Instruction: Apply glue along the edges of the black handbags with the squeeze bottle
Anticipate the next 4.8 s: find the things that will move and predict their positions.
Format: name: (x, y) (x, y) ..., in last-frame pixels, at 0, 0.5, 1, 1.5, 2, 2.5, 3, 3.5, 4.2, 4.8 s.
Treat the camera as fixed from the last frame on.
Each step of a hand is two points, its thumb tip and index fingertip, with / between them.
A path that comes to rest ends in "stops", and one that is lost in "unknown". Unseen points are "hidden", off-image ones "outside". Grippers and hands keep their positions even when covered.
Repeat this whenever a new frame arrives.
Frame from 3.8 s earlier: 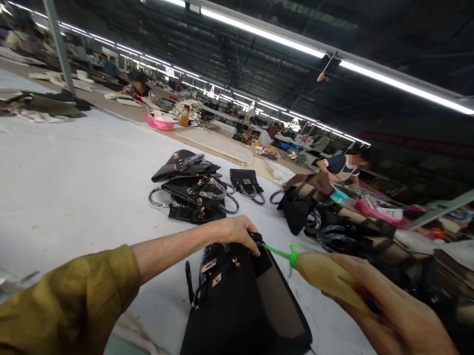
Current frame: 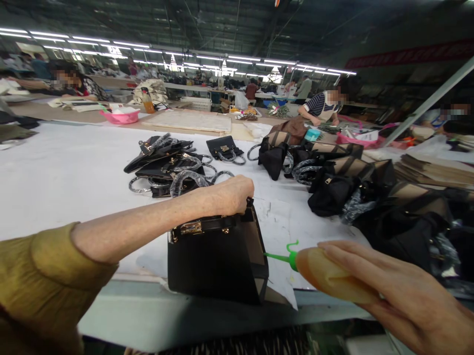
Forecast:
glue squeeze bottle with green nozzle: (328, 272) (320, 267) (312, 242) (305, 249) (303, 248) (309, 260) (312, 271) (309, 264) (293, 250) (295, 256)
black handbag with tan sides: (216, 251) (218, 253) (224, 221) (230, 231) (232, 237) (239, 251) (233, 254) (222, 248) (218, 235) (223, 238)
left hand: (240, 210)/(240, 211) (241, 209)/(241, 212) (234, 189)/(232, 193) (236, 221)/(238, 220) (241, 224)/(241, 231) (225, 268)/(239, 256) (236, 258)/(229, 266) (214, 260)/(221, 246) (219, 269)/(230, 251) (221, 271)/(234, 255)
right hand: (352, 287)/(324, 251) (342, 278)/(311, 252) (325, 252)/(307, 232) (312, 256)/(301, 244) (317, 257)/(300, 241) (310, 266)/(304, 253) (314, 278)/(308, 271) (313, 275)/(307, 258) (294, 257)/(293, 248) (295, 262)/(293, 255)

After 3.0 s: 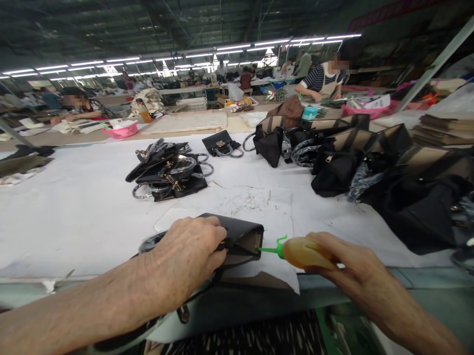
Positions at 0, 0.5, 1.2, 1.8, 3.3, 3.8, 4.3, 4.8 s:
glue squeeze bottle with green nozzle: (304, 253) (298, 247) (286, 235) (290, 241) (292, 252) (286, 257) (284, 272) (287, 256)
black handbag with tan sides: (218, 245) (203, 240) (209, 229) (217, 231) (222, 227) (222, 227) (222, 226) (219, 224)
left hand: (221, 248)/(215, 257) (193, 252)/(204, 238) (211, 260)/(222, 242) (216, 263)/(229, 246) (215, 254)/(226, 242) stops
right hand: (305, 261)/(301, 254) (300, 257)/(298, 241) (287, 242)/(287, 232) (290, 247)/(288, 240) (291, 255)/(287, 255) (285, 260)/(283, 258) (284, 281)/(281, 269) (293, 266)/(287, 252)

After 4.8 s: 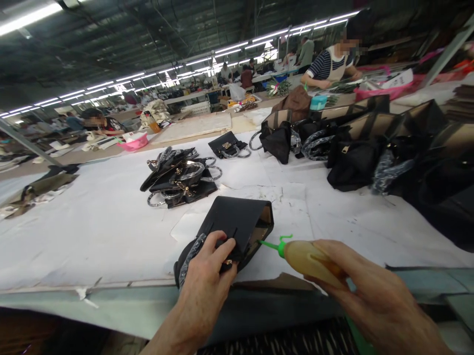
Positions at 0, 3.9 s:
black handbag with tan sides: (231, 229) (246, 111)
left hand: (228, 259)/(238, 248) (241, 110)/(241, 110)

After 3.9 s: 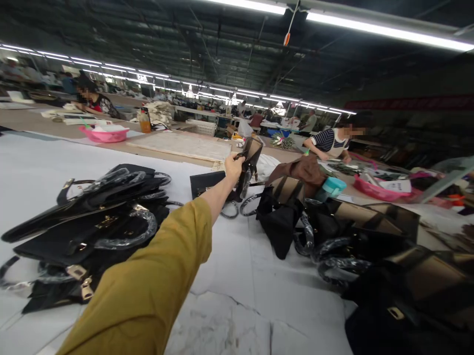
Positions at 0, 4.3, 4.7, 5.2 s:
black handbag with tan sides: (250, 163) (222, 256) stops
black handbag with tan sides: (208, 186) outside hidden hidden
left hand: (245, 158)/(245, 159) outside unknown

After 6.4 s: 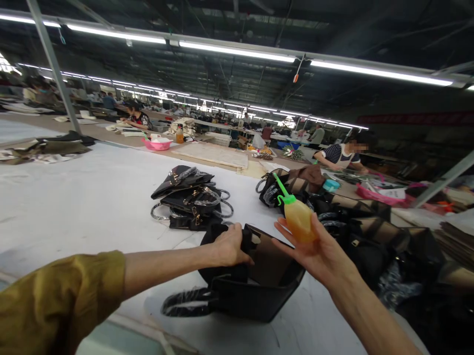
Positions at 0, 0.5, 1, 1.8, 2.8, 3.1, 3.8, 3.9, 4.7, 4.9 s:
glue squeeze bottle with green nozzle: (300, 221) (303, 223) (327, 232) hidden (337, 297) (332, 295) (328, 316) (331, 310) (326, 308) (327, 313)
black handbag with tan sides: (252, 273) (254, 274) (259, 273) (205, 318) (198, 330) (197, 332) (200, 329) (198, 330) (198, 336) (200, 337)
left hand: (256, 265)/(243, 237) (254, 247)/(250, 241) (251, 228)/(255, 226) (240, 252)/(246, 254) (236, 269)/(243, 269) (237, 270)/(243, 272) (237, 269)/(244, 270) (238, 270)/(245, 271) (238, 268)/(243, 265) (238, 270)/(244, 269)
right hand: (311, 212)/(296, 210) (313, 213)/(298, 209) (340, 221)/(319, 219) unknown

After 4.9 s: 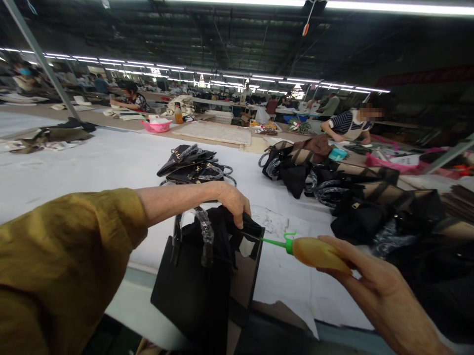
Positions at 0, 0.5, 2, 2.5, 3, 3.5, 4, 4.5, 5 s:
glue squeeze bottle with green nozzle: (318, 254) (318, 268) (305, 323) (296, 261) (281, 251) (270, 248) (271, 256) (273, 261) (269, 262)
black handbag with tan sides: (209, 276) (210, 276) (214, 272) (215, 232) (208, 246) (202, 259) (202, 269) (200, 277) (200, 273)
left hand: (239, 228)/(245, 229) (240, 228)/(245, 230) (239, 229)/(241, 228) (233, 206)/(236, 206) (226, 226)/(225, 219) (223, 238)/(218, 232) (221, 247)/(215, 241) (218, 253)/(216, 243) (217, 257)/(216, 245)
right hand: (327, 264)/(319, 242) (327, 279)/(318, 253) (319, 336)/(304, 308) (297, 267)/(295, 252) (283, 256)/(281, 243) (275, 253)/(269, 240) (275, 259)/(271, 249) (276, 266)/(271, 257) (274, 267)/(267, 256)

